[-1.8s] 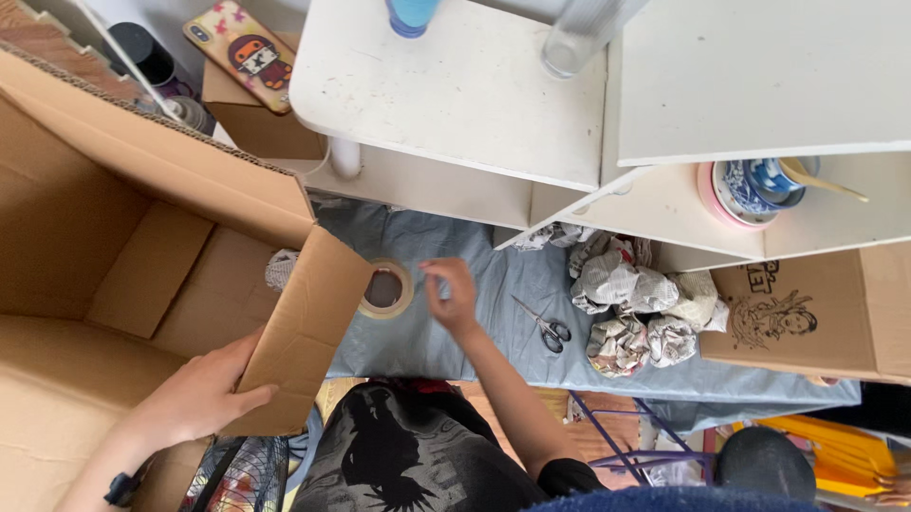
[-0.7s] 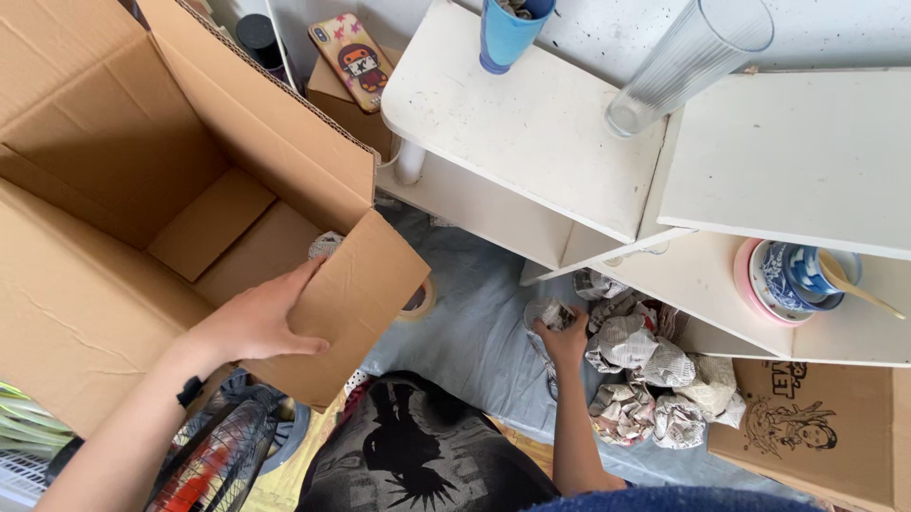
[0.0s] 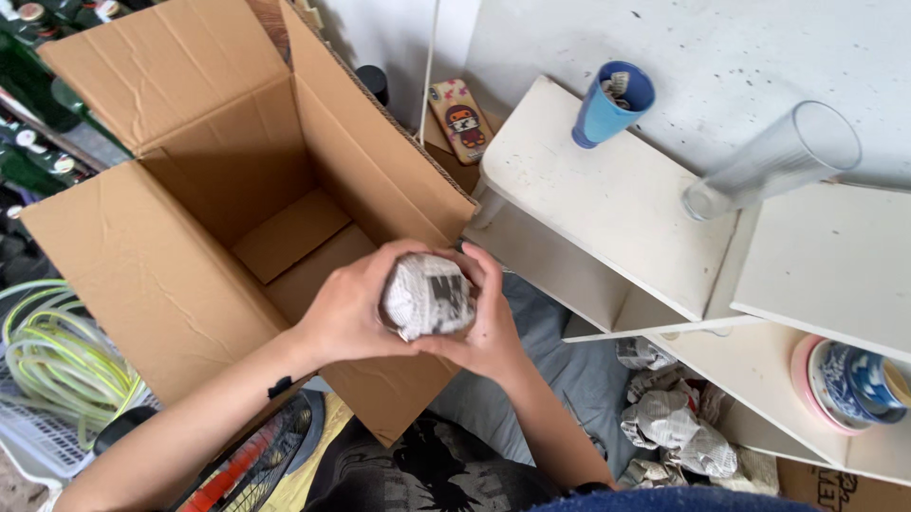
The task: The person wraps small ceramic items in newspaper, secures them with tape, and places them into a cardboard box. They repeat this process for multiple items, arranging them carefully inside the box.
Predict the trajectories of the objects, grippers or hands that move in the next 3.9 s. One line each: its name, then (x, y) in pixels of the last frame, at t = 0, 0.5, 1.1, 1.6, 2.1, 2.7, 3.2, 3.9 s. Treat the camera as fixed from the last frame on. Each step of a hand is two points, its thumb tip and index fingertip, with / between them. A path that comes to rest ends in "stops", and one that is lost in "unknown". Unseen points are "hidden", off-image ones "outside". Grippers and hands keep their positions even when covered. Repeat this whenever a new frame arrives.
large open cardboard box: (270, 228) (286, 257) (282, 254) (270, 245) (286, 246) (282, 238) (278, 236) (309, 244)
newspaper bundle with bold black print: (428, 296) (352, 235) (366, 257) (350, 261) (363, 254) stops
taped newspaper bundle: (643, 353) (643, 353) (643, 353) (643, 353) (643, 353) (623, 368) (648, 411) (322, 217)
left hand: (419, 345)/(421, 250) (356, 260)/(338, 201) (383, 277)/(343, 237) (354, 287)/(360, 264) (329, 364)/(331, 289) (343, 349)/(346, 288) (386, 345)/(391, 290) (422, 340)/(421, 311)
right hand: (416, 340)/(462, 252) (392, 342)/(409, 329) (364, 349)/(379, 336) (327, 349)/(347, 333) (559, 364)/(560, 359) (590, 352)/(650, 341) (641, 414)/(670, 389) (353, 227)/(304, 166)

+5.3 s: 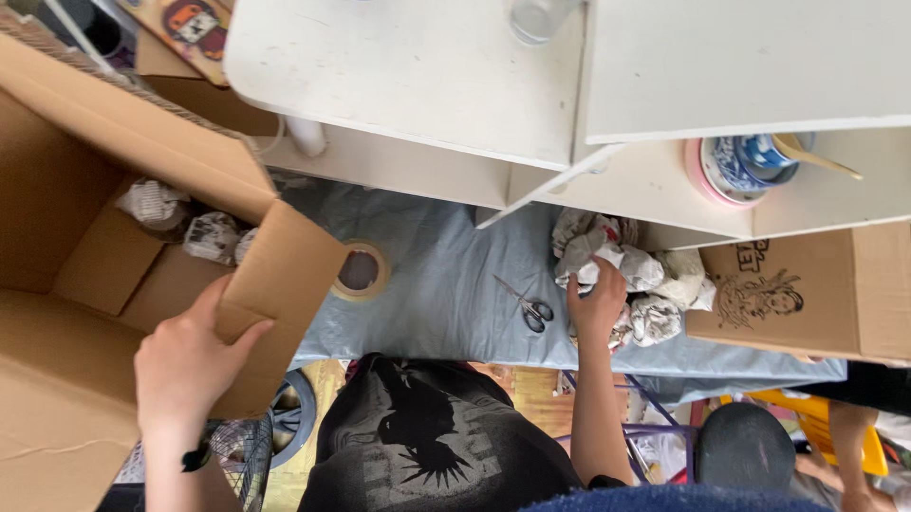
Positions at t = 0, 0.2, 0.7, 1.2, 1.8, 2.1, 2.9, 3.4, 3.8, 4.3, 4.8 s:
large open cardboard box: (114, 263) (123, 267) (110, 270) (70, 262) (70, 262) (70, 262) (70, 262) (70, 262) (138, 273) (117, 259) (117, 259)
large round newspaper bundle: (587, 257) (585, 259) (599, 247) (323, 257) (135, 158) (151, 180) (125, 193) (104, 188) stops
small newspaper bundle: hidden hidden hidden (574, 266) (574, 266) (574, 266) (574, 266) (574, 266) (570, 272) (565, 266) (384, 240)
left hand: (272, 323)/(232, 277) (252, 335)/(208, 290) (289, 320)/(251, 278) (318, 290)/(263, 214) (182, 184)/(130, 131) (186, 194)/(137, 143) (136, 150)/(127, 140) (148, 142)/(141, 141) (269, 269)/(235, 267) (413, 286)/(411, 266) (406, 273)/(414, 207)
right hand: (575, 278)/(595, 261) (569, 281)/(614, 258) (577, 260)/(632, 241) (370, 306)/(327, 196) (258, 256)/(249, 234) (240, 290)/(234, 269) (242, 272)/(237, 260) (328, 262)/(317, 261) (572, 272)/(587, 265) (543, 262)/(574, 256) (418, 236)/(398, 191)

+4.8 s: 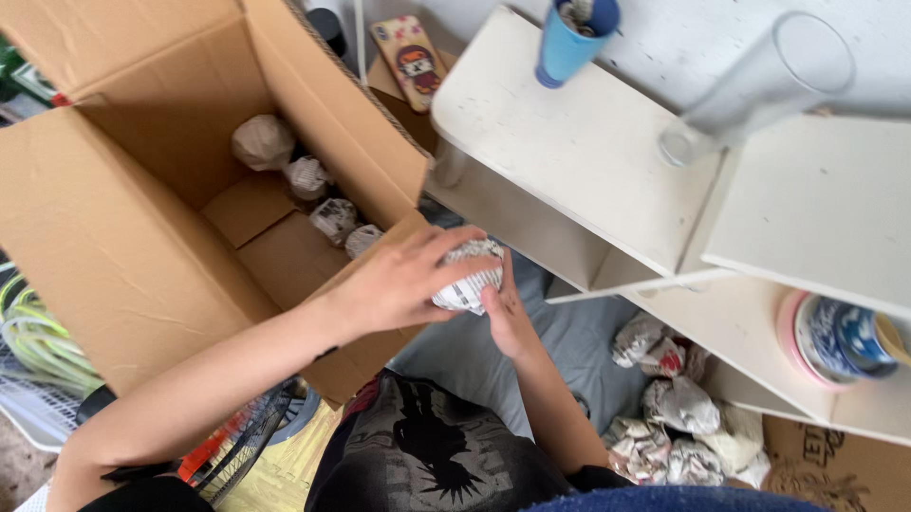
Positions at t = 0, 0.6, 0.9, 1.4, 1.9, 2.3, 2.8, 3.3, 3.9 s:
large open cardboard box: (228, 199) (282, 232) (282, 240) (256, 228) (244, 204) (246, 218) (254, 210) (259, 213) (275, 221)
roll of clear tape: (418, 297) (418, 297) (418, 297) (418, 297) (418, 297) (418, 297) (455, 288) (529, 262) (562, 226)
small newspaper bundle: (468, 274) (320, 256) (344, 280) (338, 237) stops
left hand: (469, 313)/(506, 258) (374, 292)/(352, 274) (402, 323)/(381, 314) (387, 261)/(370, 250) (350, 274)/(345, 227) (389, 262)/(371, 222) (410, 275)/(390, 226) (404, 271)/(384, 216) (399, 222)/(381, 192)
right hand: (488, 288)/(485, 243) (395, 341)/(402, 287) (392, 358)/(401, 305) (474, 321)/(484, 301) (595, 430)/(640, 438) (493, 360)/(512, 338) (438, 319)/(449, 300) (483, 305)/(506, 289) (558, 349)/(569, 349)

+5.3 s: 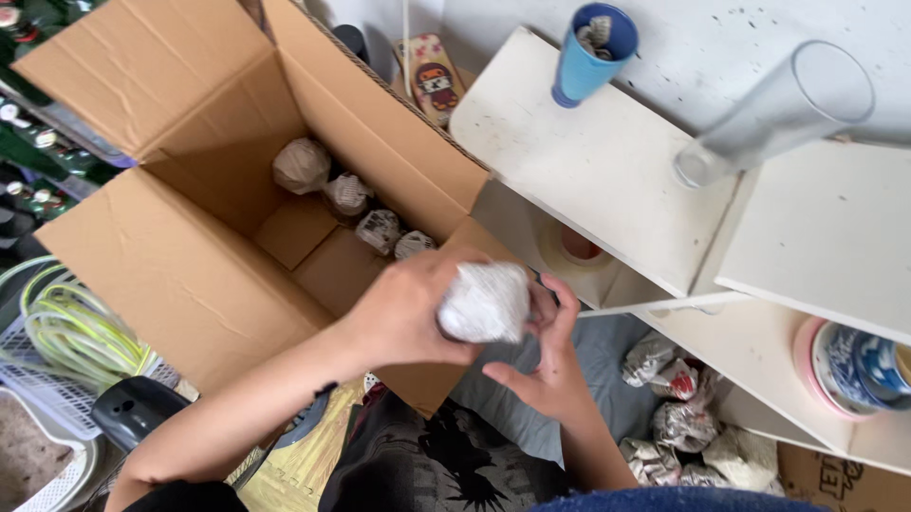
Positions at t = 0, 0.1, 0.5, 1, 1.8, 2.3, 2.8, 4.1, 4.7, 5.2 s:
large open cardboard box: (285, 220) (285, 220) (306, 232) (298, 237) (292, 237) (296, 237) (290, 241) (284, 236) stops
pale newspaper bundle: (484, 302) (408, 227) (393, 213) (383, 294) (359, 282) (349, 268) (368, 279) (345, 257) stops
long crumpled newspaper bundle: (649, 464) (649, 464) (649, 464) (649, 464) (649, 464) (649, 464) (649, 464) (649, 464) (619, 470) (600, 421)
left hand: (471, 348)/(482, 263) (413, 280)/(395, 192) (419, 236)/(381, 204) (387, 290)/(393, 273) (382, 312)/(388, 289) (374, 293)/(384, 281) (381, 281)/(376, 276) (326, 251)/(333, 235) (375, 279)/(390, 241) (468, 336)/(467, 289)
right hand: (481, 365)/(534, 281) (447, 347)/(471, 272) (437, 337)/(447, 292) (429, 361)/(437, 317) (423, 363)/(426, 320) (423, 359)/(428, 317) (415, 355)/(418, 314) (568, 403)/(575, 393) (579, 459)/(627, 479) (568, 445)/(598, 428)

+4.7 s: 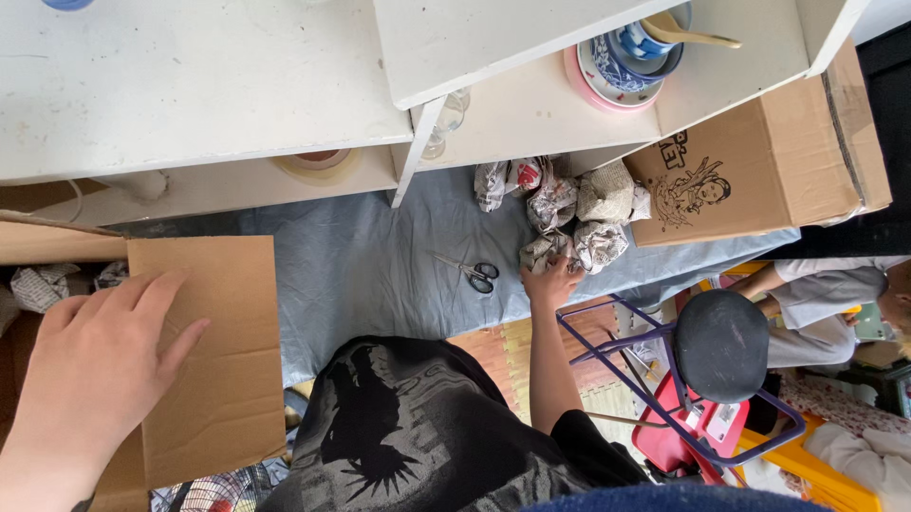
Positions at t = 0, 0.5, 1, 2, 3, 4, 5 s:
large open cardboard box: (85, 363) (85, 363) (85, 363) (43, 385) (108, 350) (91, 350) (119, 360)
long crumpled newspaper bundle: (547, 256) (495, 249) (59, 330) (123, 334) (71, 350) stops
oval newspaper bundle: hidden (559, 249) (559, 249) hidden (560, 243) outside (61, 364)
left hand: (194, 328)/(166, 285) (327, 294)/(293, 252) (194, 321)/(112, 221) (162, 306)/(138, 277) (291, 276)/(274, 239) (102, 318)/outside (140, 305)/(53, 332)
right hand: (521, 267)/(562, 250) (495, 278)/(508, 244) (283, 319)/(234, 218) (307, 312)/(271, 294) (534, 236)/(589, 223) (255, 301)/(231, 275) (286, 317)/(269, 295)

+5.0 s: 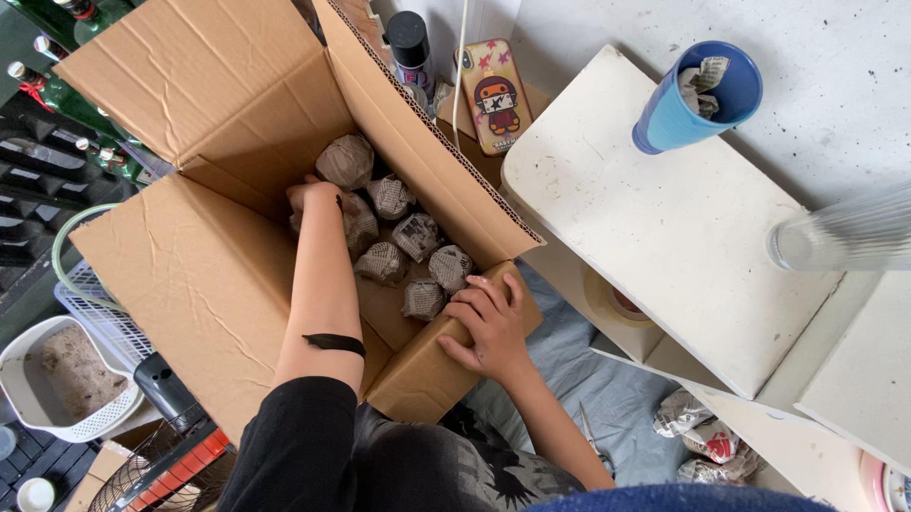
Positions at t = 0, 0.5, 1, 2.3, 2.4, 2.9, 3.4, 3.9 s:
large open cardboard box: (320, 235) (312, 229) (315, 224) (299, 193) stops
oval newspaper bundle: (306, 210) (304, 201) (320, 203) (403, 220) (408, 224) (413, 247) stops
newspaper bundle with red print: (713, 441) (713, 441) (713, 441) (713, 441) (713, 441) (713, 441) (713, 441) (693, 451)
left hand: (357, 213)/(307, 177) (337, 187)/(318, 164) (360, 199)/(289, 208) (389, 248)/(384, 174) (392, 256)/(393, 179) (421, 217)/(393, 201) (542, 387)/(541, 355) (523, 360)/(526, 332)
right hand: (439, 336)/(448, 312) (435, 328)/(443, 306) (434, 326)/(444, 306) (511, 369)/(524, 351) (516, 380)/(528, 363) (590, 404)/(594, 395) (656, 440)/(687, 445) (628, 397)/(692, 415)

